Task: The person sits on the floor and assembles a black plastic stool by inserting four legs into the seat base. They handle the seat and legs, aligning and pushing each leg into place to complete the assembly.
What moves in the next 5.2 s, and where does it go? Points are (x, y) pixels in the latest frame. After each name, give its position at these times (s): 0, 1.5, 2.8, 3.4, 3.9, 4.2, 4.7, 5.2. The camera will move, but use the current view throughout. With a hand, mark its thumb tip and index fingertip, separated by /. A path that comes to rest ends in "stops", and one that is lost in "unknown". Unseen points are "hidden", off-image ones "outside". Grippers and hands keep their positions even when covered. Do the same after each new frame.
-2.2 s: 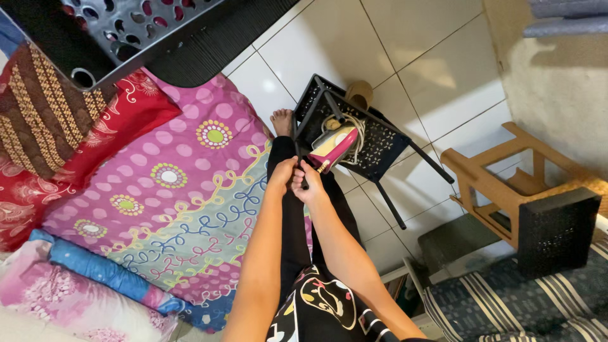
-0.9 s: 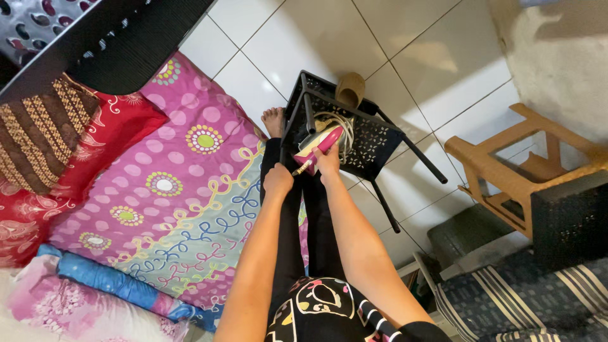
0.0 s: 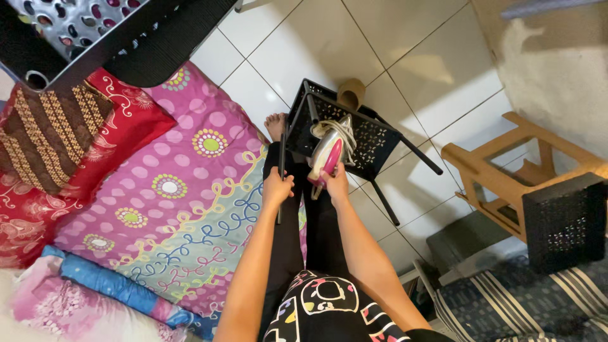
pink and cream clothes iron with cord: (329, 155) outside outside outside outside hidden hidden hidden
black perforated plastic rack base: (348, 135) (348, 135) (348, 135) (348, 135) (348, 135) (340, 131) (340, 131) (335, 127)
black tube leg: (281, 171) outside outside outside outside outside hidden hidden
black tube leg: (313, 109) (313, 109) (313, 109) (313, 109) (313, 109) (296, 90) (316, 112) (315, 112)
left hand: (292, 176)/(285, 174) outside outside (307, 76)/(314, 53) (289, 168)/(285, 159) (297, 153)/(290, 142) (304, 147)/(295, 132) (302, 143)/(294, 131)
right hand: (321, 171)/(329, 162) (348, 19)/outside outside (419, 92)/(428, 73) (321, 167)/(319, 158) (295, 121)/(298, 104) (309, 104)/(316, 102) (313, 107)/(320, 104)

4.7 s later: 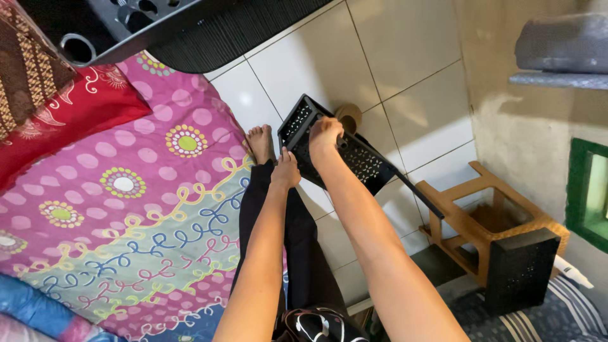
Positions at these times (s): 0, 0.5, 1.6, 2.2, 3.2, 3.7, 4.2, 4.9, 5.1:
black perforated plastic rack base: (342, 160) (338, 153) (333, 179) (340, 187) stops
black tube leg: (333, 139) (322, 139) (314, 177) (318, 196) (316, 218) (320, 201) (316, 212) (317, 216) (318, 208)
left hand: (298, 169)/(290, 151) (297, 165)/(290, 150) (311, 141)/(310, 123) (312, 143)/(314, 135) (312, 135)/(313, 129) stops
right hand: (321, 125)/(329, 124) (320, 129)/(329, 127) (304, 139)/(307, 135) (320, 143)/(312, 151) (307, 169)/(310, 163) (324, 147)/(315, 153) (304, 164)/(313, 162) (307, 165)/(311, 162) (308, 156)/(315, 159)

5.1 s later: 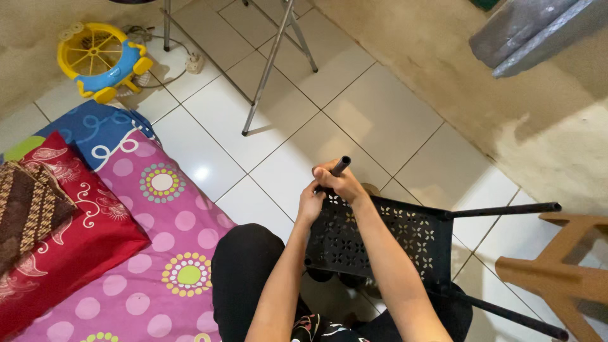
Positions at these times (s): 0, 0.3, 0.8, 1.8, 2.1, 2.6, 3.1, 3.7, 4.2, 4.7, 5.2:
right hand: (314, 167)/(326, 179) (329, 156)/(323, 174) (312, 166)/(325, 178) (318, 164)/(321, 182) (334, 151)/(324, 173) (320, 190)/(321, 191) (324, 155)/(322, 176) (320, 194)/(323, 193) (322, 154)/(324, 175) (313, 185)/(319, 185) (316, 167)/(326, 183)

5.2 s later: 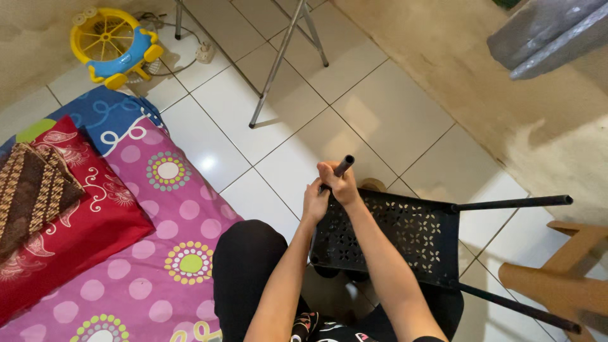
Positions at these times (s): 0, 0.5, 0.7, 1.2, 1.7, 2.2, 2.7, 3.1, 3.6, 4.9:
black perforated plastic rack base: (386, 236) (386, 233) (385, 236) (384, 228) (383, 230) (383, 230) (383, 229) (384, 228) (383, 228) (361, 205)
black tube leg: (336, 173) (339, 173) (338, 176) (337, 170) (336, 172) (335, 172) (337, 170) (338, 167) (356, 130) (370, 207)
left hand: (329, 189)/(329, 178) (330, 187)/(329, 179) (327, 187)/(330, 171) (326, 185)/(327, 177) (326, 185)/(327, 173) (327, 183)/(328, 172) (327, 184)/(329, 176) (328, 182)/(329, 175) (325, 187)/(332, 178) (363, 250)/(362, 243)
right hand: (322, 164)/(331, 181) (321, 155)/(329, 168) (330, 187)/(327, 178) (324, 180)/(329, 172) (326, 181)/(328, 172) (326, 185)/(324, 174) (323, 179)/(330, 169) (326, 177)/(334, 168) (348, 165)/(361, 164) (384, 243)/(384, 233)

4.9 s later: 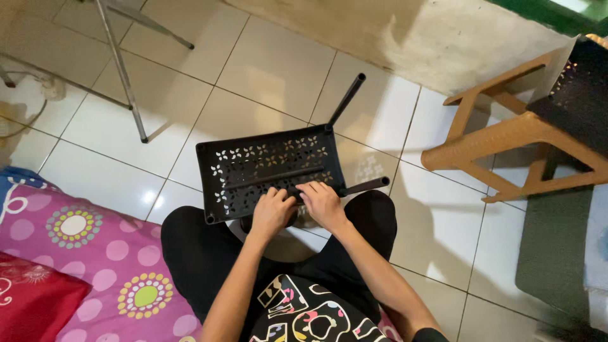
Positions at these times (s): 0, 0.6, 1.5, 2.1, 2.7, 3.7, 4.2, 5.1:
black perforated plastic rack base: (271, 173) (265, 170) (265, 170) (265, 168) (263, 170) (266, 169) (264, 183) (270, 190)
black tube leg: (365, 186) (354, 184) (355, 186) (358, 183) (353, 183) (376, 164) (263, 182) (243, 225)
black tube leg: (347, 100) (347, 100) (347, 100) (347, 100) (347, 100) (347, 100) (347, 100) (361, 143)
left hand: (295, 212)/(291, 206) (316, 203)/(307, 198) (316, 200)/(306, 197) (316, 200)/(306, 197) (315, 200)/(305, 196) (315, 203)/(305, 199) (311, 221)/(302, 217) (302, 156)/(297, 155)
right hand: (303, 197)/(299, 189) (342, 195)/(346, 191) (348, 197)/(353, 196) (349, 196)/(351, 193) (344, 191)/(348, 186) (353, 168)/(358, 167) (267, 188)/(256, 177) (346, 161)/(348, 160)

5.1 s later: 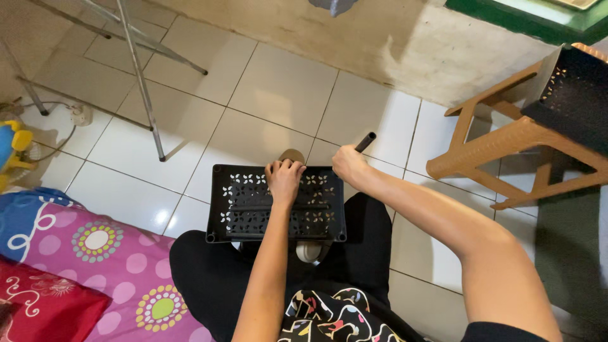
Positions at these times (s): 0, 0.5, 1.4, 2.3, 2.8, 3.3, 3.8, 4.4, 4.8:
black tube leg: (357, 151) (356, 160) (352, 166) (355, 162) (353, 164) (351, 163) (351, 165) (261, 204) (223, 220)
left hand: (305, 169)/(300, 168) (306, 170)/(300, 169) (305, 172)/(299, 171) (306, 172)/(300, 171) (305, 171)/(300, 171) (304, 172)/(299, 172) (303, 171)/(298, 171) (259, 165)/(254, 152) (207, 207)/(204, 197)
right hand: (348, 171)/(350, 170) (348, 171)/(351, 168) (349, 174)/(353, 169) (349, 173)/(355, 175) (350, 172)/(356, 173) (343, 171)/(346, 169) (346, 172)/(347, 170) (288, 208)/(281, 196) (251, 226)/(248, 213)

